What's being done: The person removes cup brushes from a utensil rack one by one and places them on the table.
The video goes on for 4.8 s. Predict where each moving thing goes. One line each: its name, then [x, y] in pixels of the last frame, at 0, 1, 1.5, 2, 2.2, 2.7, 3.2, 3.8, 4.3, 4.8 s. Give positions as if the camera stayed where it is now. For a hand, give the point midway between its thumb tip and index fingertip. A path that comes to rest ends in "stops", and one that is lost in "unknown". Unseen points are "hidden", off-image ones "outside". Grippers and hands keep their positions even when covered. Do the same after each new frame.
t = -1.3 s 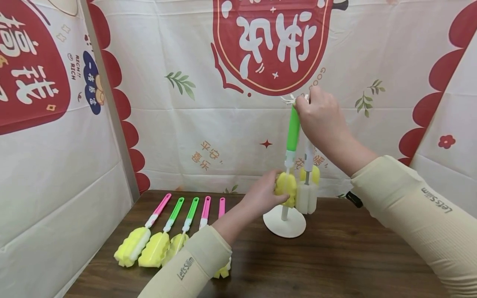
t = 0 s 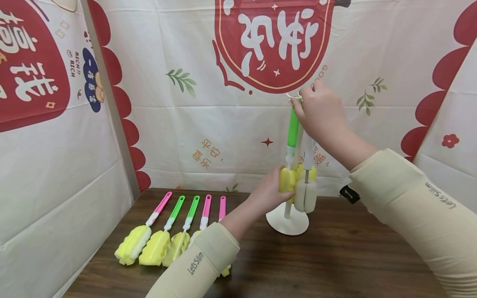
green-handled yellow sponge brush: [291, 155] [292, 153] [293, 154] [292, 154] [292, 154] [291, 155] [287, 153] [281, 151] [276, 157] [270, 164]
left hand: [296, 179] [299, 176] [299, 176] [296, 179] [295, 180] [293, 181] [290, 177] [285, 177] [280, 183] [275, 190]
right hand: [306, 101] [320, 91] [314, 99] stops

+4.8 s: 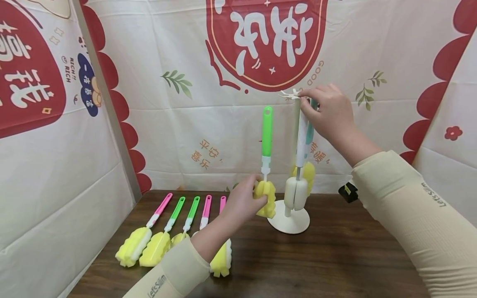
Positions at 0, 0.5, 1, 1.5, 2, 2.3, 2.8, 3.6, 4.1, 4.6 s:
green-handled yellow sponge brush: [266, 163] [261, 168] [255, 174] [253, 185] [248, 196] [247, 203] [247, 209] [244, 223] [247, 225] [246, 228]
left hand: [272, 188] [266, 194] [262, 200] [258, 209] [254, 218] [254, 225] [253, 231] [251, 243] stops

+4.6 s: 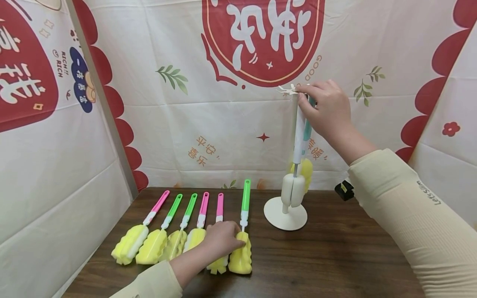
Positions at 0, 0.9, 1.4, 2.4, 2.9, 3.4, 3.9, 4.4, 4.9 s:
green-handled yellow sponge brush: [244, 223] [242, 229] [239, 231] [239, 240] stops
white sponge brush: [297, 152] [297, 152] [297, 152] [297, 152] [297, 152] [297, 152] [297, 149] [291, 148] [289, 148]
left hand: [250, 240] [250, 239] [248, 242] [251, 228] [265, 215] [277, 202] [281, 196] [284, 188] [286, 182]

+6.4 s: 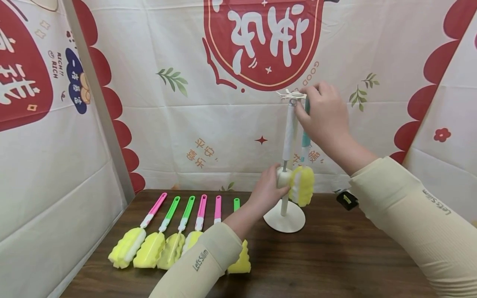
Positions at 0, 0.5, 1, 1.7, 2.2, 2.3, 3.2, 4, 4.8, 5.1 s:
white sponge brush: [286, 151] [288, 152] [286, 153] [285, 152] [277, 158] [276, 159] [267, 183] [267, 209] [262, 223] [263, 226]
left hand: [292, 175] [293, 176] [290, 178] [290, 177] [284, 183] [284, 185] [277, 208] [274, 230] [270, 241] [271, 243]

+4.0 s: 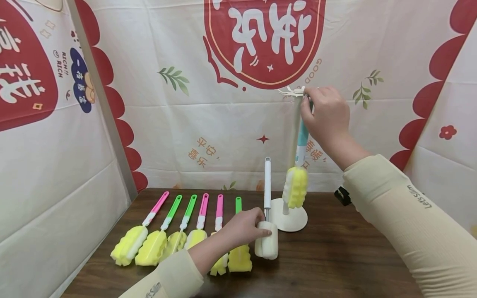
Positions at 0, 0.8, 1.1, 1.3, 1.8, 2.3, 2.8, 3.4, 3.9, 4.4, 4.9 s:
white sponge brush: [268, 208] [262, 222] [263, 224] [261, 225] [260, 231] stops
left hand: [275, 229] [271, 239] [272, 241] [271, 241] [269, 243] [271, 240] [271, 231] [279, 206] [280, 177] [285, 152] [285, 129]
right hand: [312, 93] [312, 93] [312, 93] [312, 93] [312, 93] [312, 95] [312, 94] [321, 90] [329, 108] [331, 129] [331, 141]

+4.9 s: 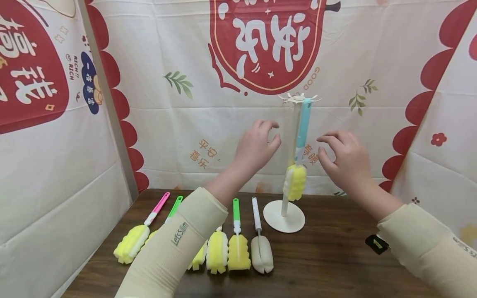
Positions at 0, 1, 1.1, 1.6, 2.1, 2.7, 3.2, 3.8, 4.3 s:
left hand: [285, 132] [302, 106] [304, 107] [308, 104] [308, 102] stops
right hand: [327, 144] [321, 151] [320, 151] [318, 153] [315, 155] [308, 154] [305, 151] [307, 152] [310, 150]

